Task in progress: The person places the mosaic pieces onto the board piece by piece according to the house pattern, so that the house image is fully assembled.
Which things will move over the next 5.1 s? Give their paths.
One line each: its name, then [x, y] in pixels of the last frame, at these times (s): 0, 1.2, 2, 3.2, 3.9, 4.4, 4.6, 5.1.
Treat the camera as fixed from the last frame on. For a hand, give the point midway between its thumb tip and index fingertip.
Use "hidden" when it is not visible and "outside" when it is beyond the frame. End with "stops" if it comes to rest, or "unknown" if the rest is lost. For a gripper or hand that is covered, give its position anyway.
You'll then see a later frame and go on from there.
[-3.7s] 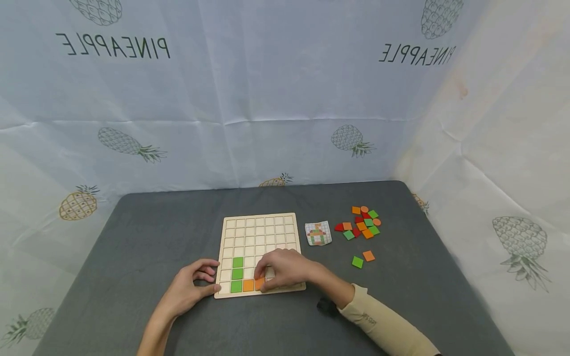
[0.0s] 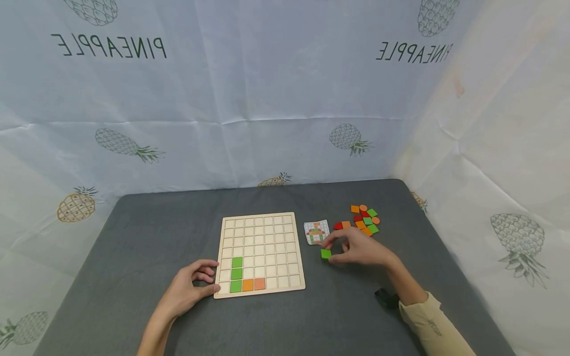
green square tile: [326, 254] [271, 259] stops
right hand: [326, 259] [271, 266] [276, 264] [346, 236] [350, 238] [348, 238] [348, 237] [341, 237]

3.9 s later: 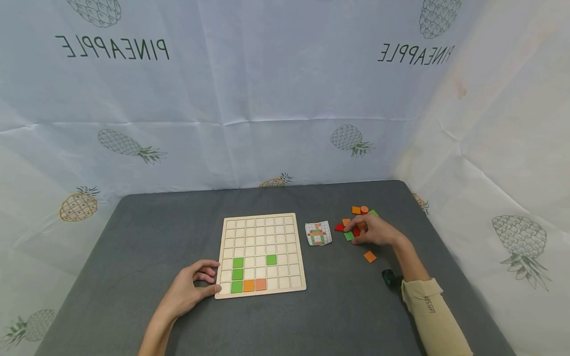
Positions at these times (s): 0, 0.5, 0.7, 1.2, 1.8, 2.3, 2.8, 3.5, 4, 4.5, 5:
mint green square tile: [349, 236] [348, 235] [348, 234] [342, 234] [317, 238] [292, 251] [277, 262] [271, 271] stops
right hand: [351, 239] [349, 239] [349, 238] [342, 238] [314, 244] [288, 256] [274, 270] [269, 277] [277, 273] [302, 254] [340, 232]

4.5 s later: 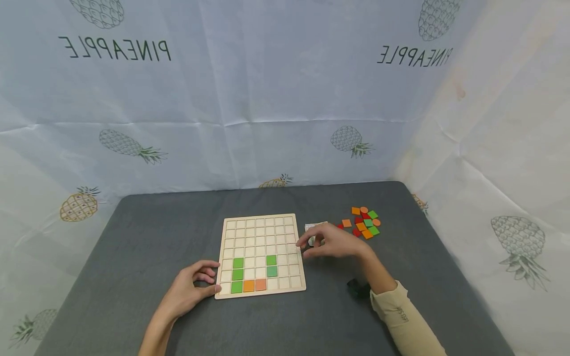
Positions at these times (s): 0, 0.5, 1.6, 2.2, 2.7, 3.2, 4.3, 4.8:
green square tile: [374, 230] [374, 230] [374, 230] [374, 231] [374, 233] [374, 234] [357, 224] [322, 232]
right hand: [302, 254] [340, 232] [376, 231] [376, 233] [376, 236] [376, 237] [358, 229] [324, 238]

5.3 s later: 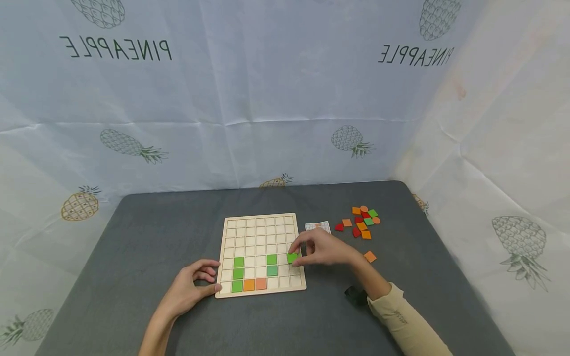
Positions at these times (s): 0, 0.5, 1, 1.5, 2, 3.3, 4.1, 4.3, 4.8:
green square tile: [293, 258] [276, 281] stops
salmon orange square tile: [346, 222] [346, 222] [346, 222] [346, 222] hidden [347, 224] [341, 220] [334, 220] [306, 229]
right hand: [292, 265] [274, 289] [271, 294] [282, 280] [316, 246] [348, 227] [341, 223] [333, 224] [304, 233]

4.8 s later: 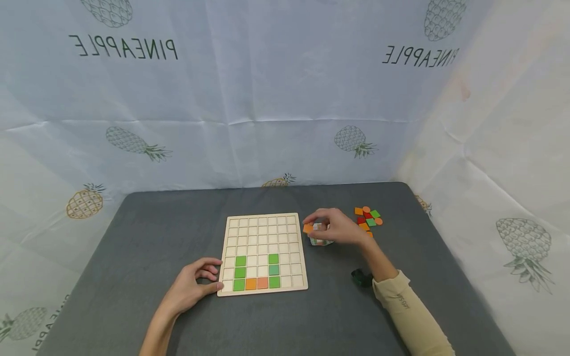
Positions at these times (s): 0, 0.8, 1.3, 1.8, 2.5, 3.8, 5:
salmon orange square tile: [308, 228] [262, 239] [244, 247] stops
right hand: [306, 232] [258, 243] [239, 253] [236, 255] [247, 244] [346, 210] [360, 212]

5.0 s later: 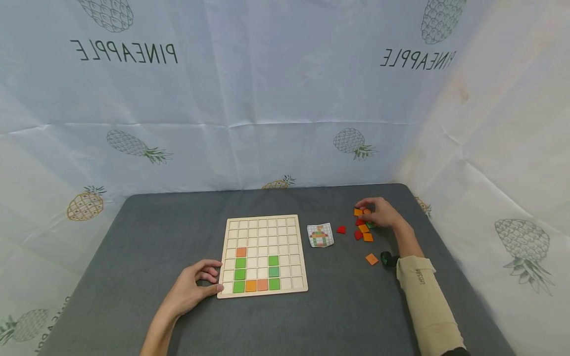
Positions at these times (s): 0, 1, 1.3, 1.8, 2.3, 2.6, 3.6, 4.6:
bright orange square tile: [358, 213] [329, 213] [311, 215] [284, 225] [260, 238] [252, 246] [252, 251] [252, 251]
right hand: [359, 213] [328, 215] [311, 219] [281, 229] [256, 242] [248, 251] [250, 251] [314, 227]

